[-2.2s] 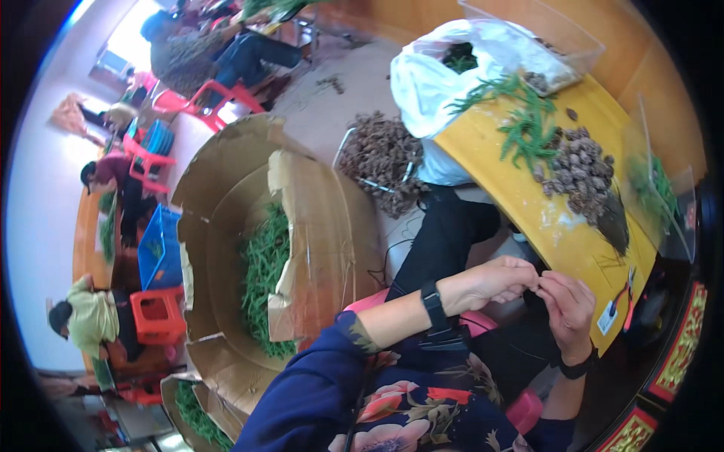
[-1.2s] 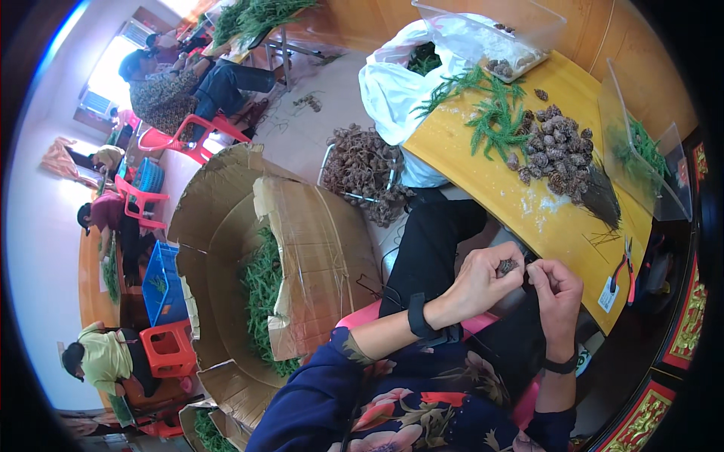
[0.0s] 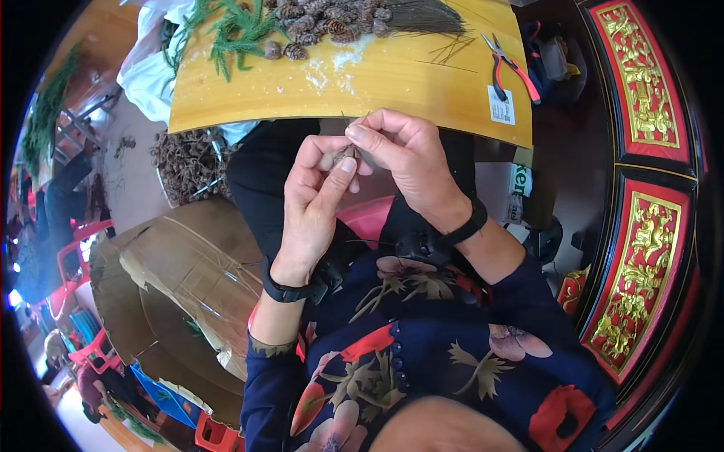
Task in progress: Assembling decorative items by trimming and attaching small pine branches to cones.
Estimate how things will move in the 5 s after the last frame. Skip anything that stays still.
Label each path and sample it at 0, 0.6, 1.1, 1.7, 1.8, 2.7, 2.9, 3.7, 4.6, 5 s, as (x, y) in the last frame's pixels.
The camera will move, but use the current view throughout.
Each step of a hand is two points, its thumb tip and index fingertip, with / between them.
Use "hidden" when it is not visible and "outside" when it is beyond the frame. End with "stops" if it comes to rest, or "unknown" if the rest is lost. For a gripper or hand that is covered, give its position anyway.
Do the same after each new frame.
small wired pine cone: (343, 159) (357, 142) (353, 174) (356, 172) (359, 171) (366, 145) (363, 154) hidden hidden hidden
green pine sprig: (244, 27) (244, 27) (243, 21) (237, 27) (235, 21) (331, 130) (330, 138) (339, 132) (344, 119) (351, 118)
left hand: (348, 158)/(352, 145) (340, 147)/(330, 127) (219, 37)/(206, 39) (207, 21)/(205, 17) (202, 18)/(200, 12) (297, 117)/(295, 101) (297, 124)/(302, 110) (312, 126)/(326, 121) (315, 131)/(325, 121) (331, 137)/(335, 129)
right hand: (355, 134)/(345, 139) (370, 121)/(361, 129) (360, 146)/(354, 153) (362, 144)/(354, 151) (363, 143)/(354, 149) (366, 117)/(365, 117) (356, 120)/(360, 121) (361, 127)/(366, 127) (354, 144)/(350, 132) (372, 155)/(361, 143)

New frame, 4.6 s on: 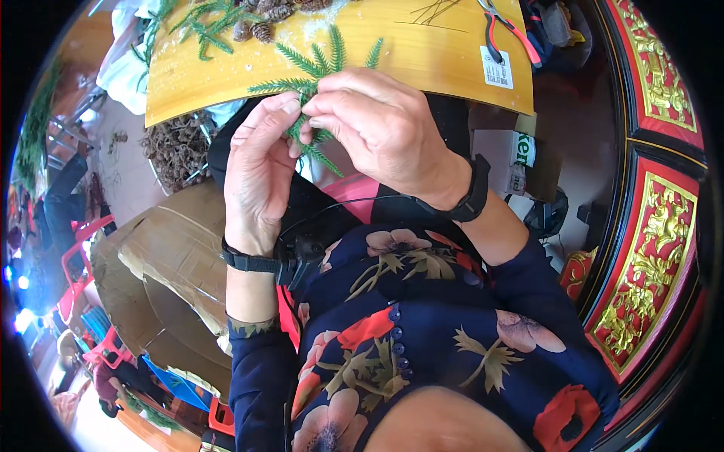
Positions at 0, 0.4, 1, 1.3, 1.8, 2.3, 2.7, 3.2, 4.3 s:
small wired pine cone: hidden hidden hidden (345, 116) (347, 126) (337, 140) (333, 132) (324, 138) (319, 157)
green pine sprig: (313, 90) (324, 90) (325, 88) (325, 98) (335, 131) (347, 130) (337, 127) (332, 136) (325, 160)
left hand: (283, 107)/(295, 95) (301, 112)/(306, 103) (313, 109)/(310, 101) (327, 116)/(321, 107) (329, 119)/(330, 111) (323, 120)/(328, 113) (320, 115)/(322, 108) (316, 112)/(321, 108) (323, 122)/(329, 116)
right hand: (326, 117)/(318, 105) (347, 128)/(333, 116) (340, 123)/(337, 117) (340, 124)/(344, 102) (336, 98)/(331, 85) (338, 98)/(334, 91) (333, 103)/(333, 89) (336, 98)/(332, 95) (339, 109)/(316, 97)

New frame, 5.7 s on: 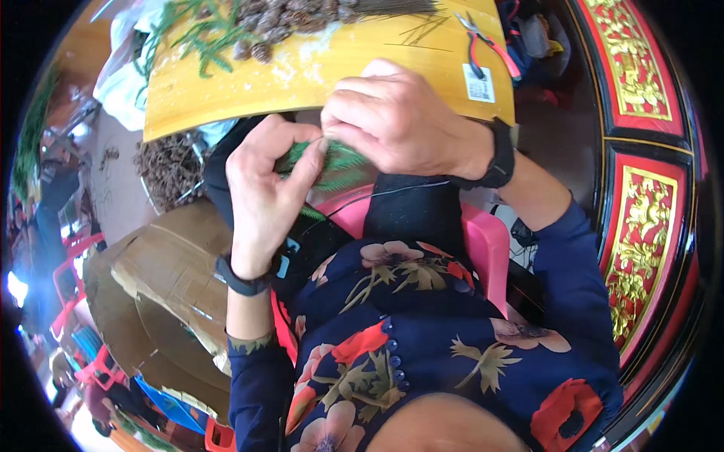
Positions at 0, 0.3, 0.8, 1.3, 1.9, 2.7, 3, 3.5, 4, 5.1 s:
small wired pine cone: hidden hidden (314, 164) hidden hidden (348, 189) (346, 178) (342, 160) (344, 176) hidden
green pine sprig: (330, 165) (329, 151) (329, 158) (304, 147) (321, 154) (359, 197) (360, 152) (354, 176) (354, 191) hidden
red-handled needle-nose pliers: (482, 43) (482, 43) (473, 46) (388, 121) (361, 126) (395, 134) (409, 113) (403, 120) (390, 127) (352, 111)
left hand: (322, 149)/(321, 143) (318, 146)/(314, 140) (311, 139)/(308, 129) (299, 131)/(299, 125) (302, 130)/(308, 127) (360, 157)/(363, 153) (347, 124)/(347, 127) (351, 126)/(356, 126) (359, 146)/(365, 145) (314, 129)/(316, 123)
right hand: (343, 136)/(329, 125) (365, 101)/(367, 94) (464, 66)/(489, 44) (406, 139)/(406, 111) (382, 138)/(370, 109) (395, 136)/(394, 115) (421, 122)/(412, 105) (404, 125)/(391, 109) (393, 133)/(377, 117) (375, 130)/(373, 111)

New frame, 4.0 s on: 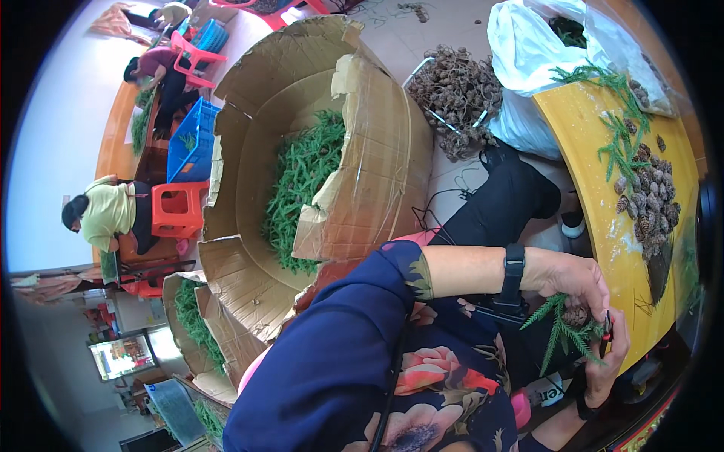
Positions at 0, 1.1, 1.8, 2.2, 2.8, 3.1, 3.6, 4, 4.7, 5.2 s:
small wired pine cone: (576, 314) hidden (583, 273) (584, 273) (577, 251) (569, 232) (583, 243) (579, 249) (580, 252) (587, 260)
green pine sprig: (568, 324) hidden (587, 279) (587, 279) (571, 267) (565, 246) (578, 258) (575, 263) (576, 267) (582, 273)
red-handled needle-nose pliers: (606, 330) (610, 297) (606, 308) (607, 305) (612, 290) (618, 274) (615, 284) (608, 287) (611, 291) (610, 295)
left hand: (599, 320)/(599, 322) (594, 277)/(597, 275) (602, 265)/(604, 260) (600, 264)/(602, 257) (593, 242)/(596, 240) (585, 222)/(587, 225) (598, 233)/(603, 228) (595, 239)/(599, 235) (595, 241)/(599, 240) (602, 253)/(602, 257)
right hand: (598, 329)/(604, 314) (593, 313)/(602, 305) (585, 311)/(590, 314) (587, 306)/(591, 308) (599, 294)/(607, 291) (612, 274)/(622, 269) (596, 300)/(602, 279) (591, 302)/(595, 278) (592, 302)/(597, 297) (595, 308)/(598, 300)

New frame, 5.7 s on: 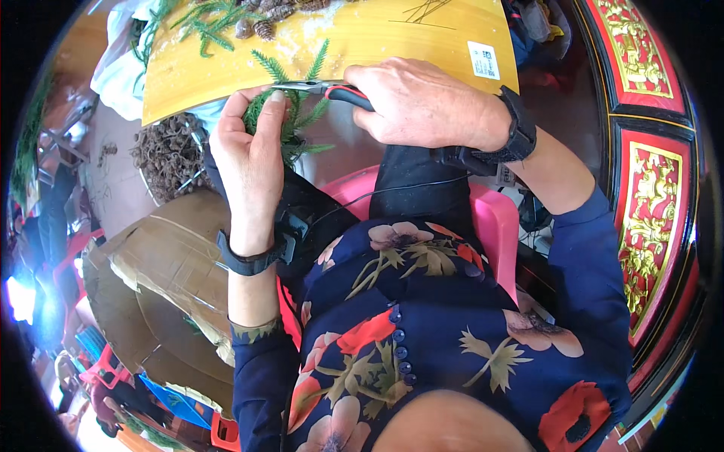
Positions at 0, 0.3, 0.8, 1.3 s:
small wired pine cone: (283, 100) (282, 93) outside hidden
green pine sprig: (290, 113) (284, 102) (310, 106) hidden
red-handled needle-nose pliers: (331, 89) (330, 74) (342, 84) outside
left hand: (277, 95)/(280, 88) (279, 90)/(276, 75) (296, 105)/(287, 84) (277, 90)/(273, 78)
right hand: (367, 103)/(368, 91) (363, 89)/(366, 81) (378, 98)/(379, 82) outside

